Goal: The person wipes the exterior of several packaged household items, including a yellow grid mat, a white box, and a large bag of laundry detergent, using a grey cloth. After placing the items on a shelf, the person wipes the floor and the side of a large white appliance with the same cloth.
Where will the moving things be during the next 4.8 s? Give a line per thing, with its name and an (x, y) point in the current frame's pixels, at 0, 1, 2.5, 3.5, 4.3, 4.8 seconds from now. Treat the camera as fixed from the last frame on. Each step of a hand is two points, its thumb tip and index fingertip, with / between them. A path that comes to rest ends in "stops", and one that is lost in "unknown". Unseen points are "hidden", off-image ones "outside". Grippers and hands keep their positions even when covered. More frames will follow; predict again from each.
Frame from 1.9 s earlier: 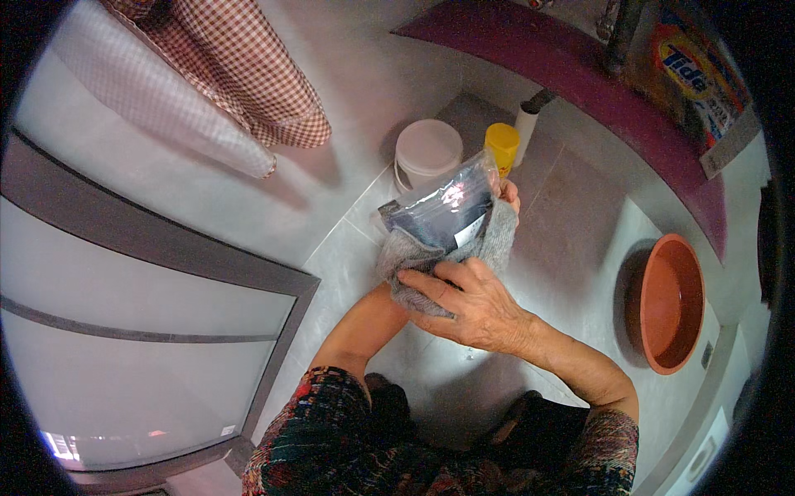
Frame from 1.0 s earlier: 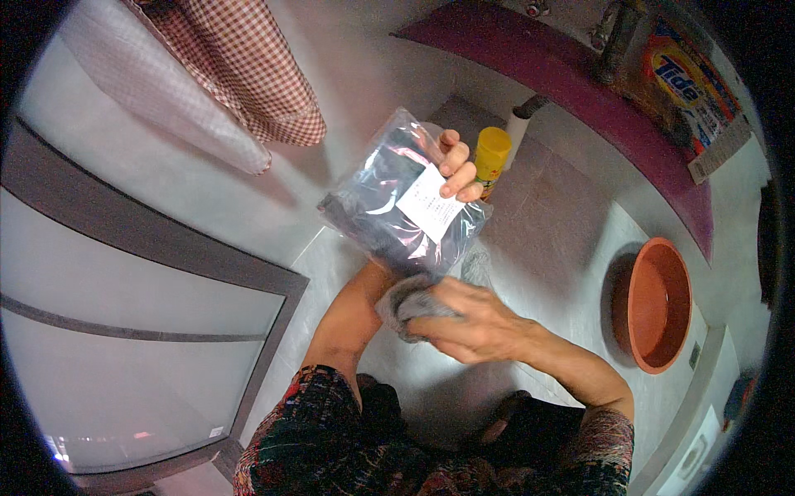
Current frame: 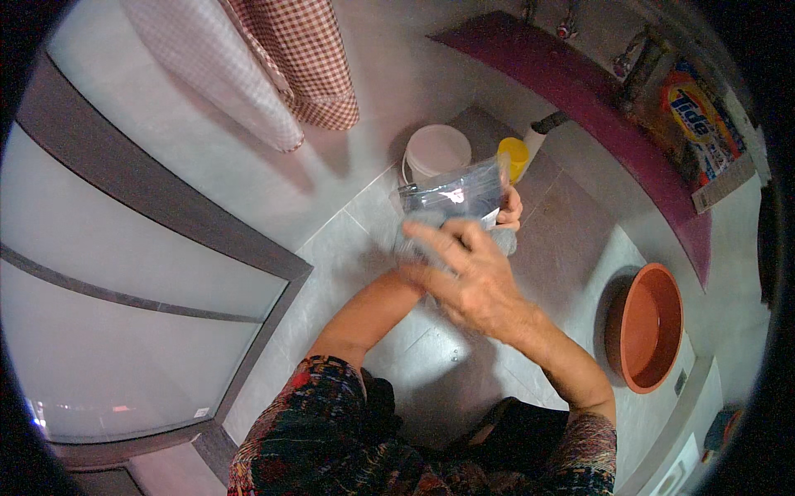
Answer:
dark item in clear plastic packet: (456, 198) (435, 218) (574, 62) (539, 63) stops
grey cloth: (429, 238) (513, 198) (661, 189) (650, 165) (656, 221) (606, 294)
yellow grid mat in plastic packet: (653, 122) (653, 122) (653, 122) (658, 124) (666, 156) (610, 200)
left hand: (482, 172)/(506, 192) (458, 170)/(496, 175) (541, 80)/(558, 53) (525, 86)/(532, 68) (551, 182)/(562, 196) (566, 187)/(588, 187)
right hand: (437, 280)/(415, 264) (508, 230)/(514, 191) (661, 219)/(677, 190) (667, 175)/(665, 169) (674, 235)/(675, 207) (618, 287)/(631, 270)

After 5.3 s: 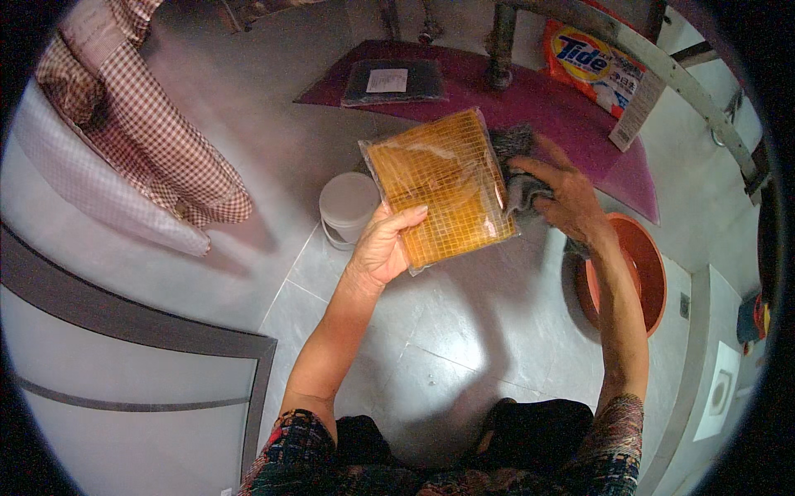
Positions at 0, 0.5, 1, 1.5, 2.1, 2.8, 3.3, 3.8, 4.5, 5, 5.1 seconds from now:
grey cloth: (527, 193) (500, 193) (448, 335) (444, 164) (403, 177) (391, 181) (406, 202) (358, 286) (484, 256) (475, 234) (470, 228)
yellow grid mat in plastic packet: (439, 188) (400, 196) (350, 194) (385, 215) (392, 238) (384, 244) (357, 197) (370, 197) (392, 230) (406, 198) (401, 191)
steel wool scrubber: (511, 143) (486, 150) (424, 314) (400, 364) stops
left hand: (422, 210)/(427, 178) (380, 219)/(385, 189) (325, 216)/(339, 193) (379, 229)/(378, 200) (352, 220)/(385, 200) (356, 224)/(386, 206) (307, 208)/(347, 185) (316, 216)/(356, 195) (385, 239)/(378, 207) (340, 212)/(338, 205) (331, 211)/(338, 214)
right hand: (542, 199)/(519, 160) (523, 203)/(515, 160) (466, 332)/(451, 314) (466, 182)/(469, 120) (416, 201)/(400, 161) (391, 224)/(407, 167) (421, 224)/(411, 191) (396, 318)/(374, 305) (443, 227)/(435, 211) (450, 219)/(450, 204) (450, 224)/(453, 197)

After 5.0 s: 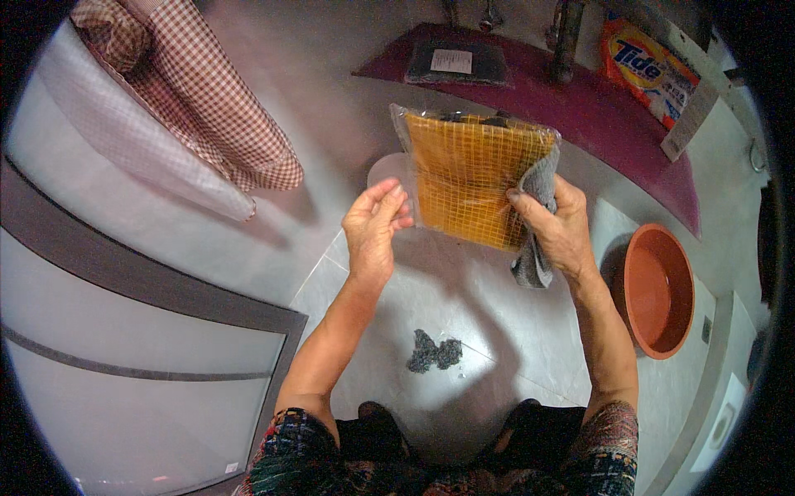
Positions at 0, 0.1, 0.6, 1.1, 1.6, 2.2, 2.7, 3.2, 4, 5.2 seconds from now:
grey cloth: (537, 223) (534, 216) (464, 204) (504, 165) (406, 222) (511, 170) (421, 247) (479, 207) (493, 241) (498, 203)
yellow grid mat in plastic packet: (476, 177) (473, 169) (404, 204) (420, 207) (468, 203) (442, 221) (445, 204) (416, 196) (440, 212) (442, 224)
left hand: (398, 188)/(394, 181) (388, 185)/(393, 190) (335, 207)/(407, 174) (385, 246)/(429, 190) (351, 216)/(424, 185) (390, 228)/(439, 196) (378, 213)/(421, 196) (375, 205)/(427, 175) (427, 232)/(458, 201) (424, 255)/(439, 166)
right hand: (514, 205)/(514, 190) (514, 210)/(520, 182) (457, 249)/(444, 223) (502, 201)/(502, 153) (401, 286)/(371, 254) (529, 184)/(526, 152) (423, 297)/(410, 281) (483, 238)/(493, 174) (505, 190)/(507, 171) (507, 201)/(494, 163)

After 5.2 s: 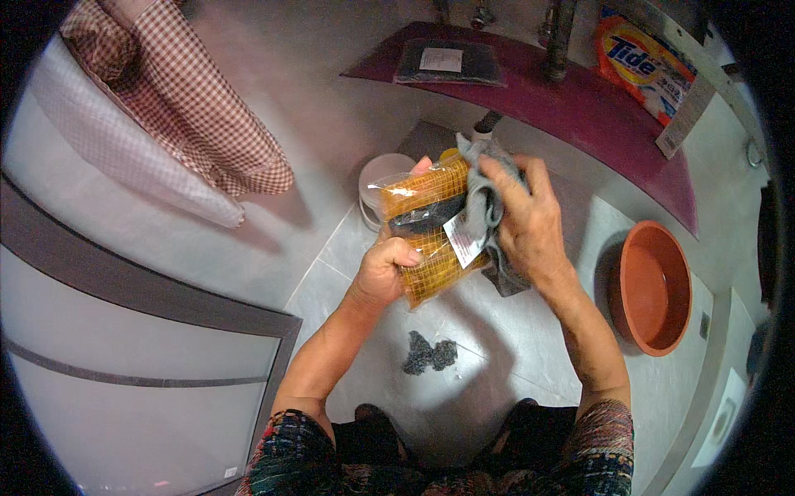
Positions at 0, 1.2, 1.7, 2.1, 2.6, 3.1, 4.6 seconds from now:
grey cloth: (489, 205) (529, 280) (523, 255) (445, 193) (497, 330) (424, 244) (498, 262)
yellow grid mat in plastic packet: (432, 227) (416, 203) (426, 202) (453, 261) (430, 201) (438, 182) (442, 184)
left hand: (413, 260)/(428, 168) (360, 226)/(396, 178) (401, 223)/(430, 193) (399, 208)/(453, 193) (406, 205)/(434, 198) (397, 199)/(441, 195) (380, 189)/(425, 172)
right hand: (498, 202)/(484, 164) (513, 251)/(500, 236) (523, 223)/(515, 208) (462, 204)/(455, 174) (474, 289)/(446, 267) (447, 266)/(426, 234) (499, 218)/(486, 199)

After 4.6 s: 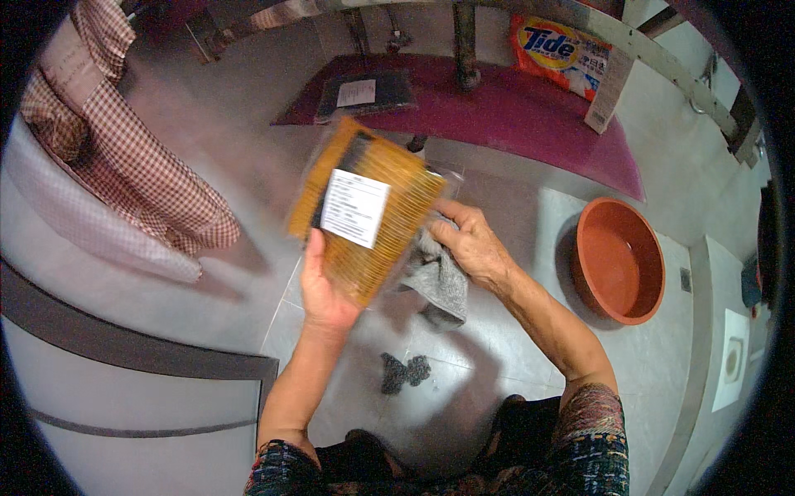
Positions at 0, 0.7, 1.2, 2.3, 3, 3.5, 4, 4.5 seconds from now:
dark item in clear plastic packet: (365, 94) (365, 94) (365, 94) (365, 94) (288, 123) (282, 111) (381, 109) (377, 142)
grey cloth: (435, 275) (555, 115) (504, 77) (448, 90) (550, 125) (545, 120) (536, 103) (523, 110)
yellow grid mat in plastic packet: (366, 213) (371, 208) hidden (336, 178) (355, 87) (349, 92) (342, 106) (385, 95)
right hand: (427, 234)/(413, 219) (535, 153)/(536, 120) (504, 111)/(499, 93) (443, 131)/(434, 118) (546, 164)/(545, 144) (545, 162)/(548, 138) (515, 141)/(518, 120) (529, 144)/(522, 129)

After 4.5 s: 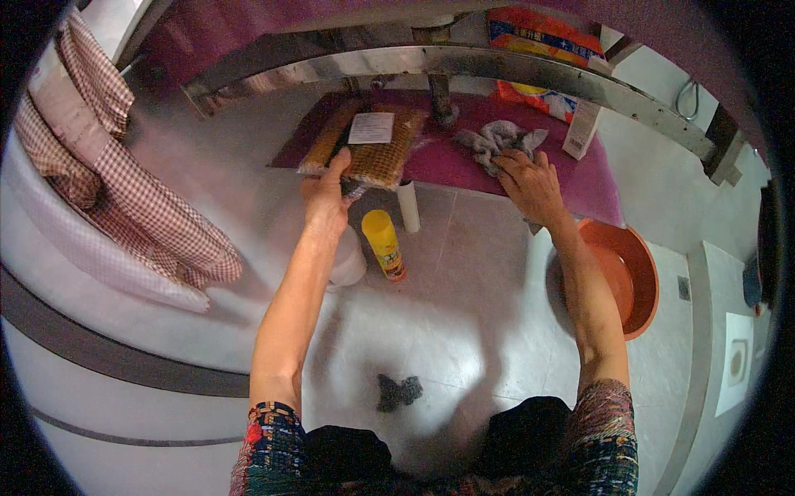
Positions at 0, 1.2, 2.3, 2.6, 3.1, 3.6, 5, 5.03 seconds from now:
dark item in clear plastic packet: (355, 191) (364, 152) (372, 152) stops
grey cloth: (499, 143) (536, 144) (501, 156) (542, 169) (552, 174) (551, 172) (584, 175) (584, 176)
yellow grid mat in plastic packet: (364, 143) (368, 119) (379, 120) stops
yellow foam cleaner can: (384, 244) (384, 244) (393, 262) (426, 246) (461, 192) (486, 155) (536, 129) (536, 127)
left hand: (347, 156)/(337, 152) (349, 139)/(321, 139) (408, 260)/(379, 231) (451, 223)/(419, 184) (497, 120)/(474, 103) (512, 90)/(497, 67) (540, 37)/(514, 7) (542, 37)/(515, 7)
right hand: (506, 176)/(500, 162) (526, 176)/(529, 165) (502, 183)/(503, 171) (539, 196)/(541, 184) (552, 199)/(553, 189) (551, 201)/(553, 191) (577, 207)/(579, 193) (577, 207)/(579, 193)

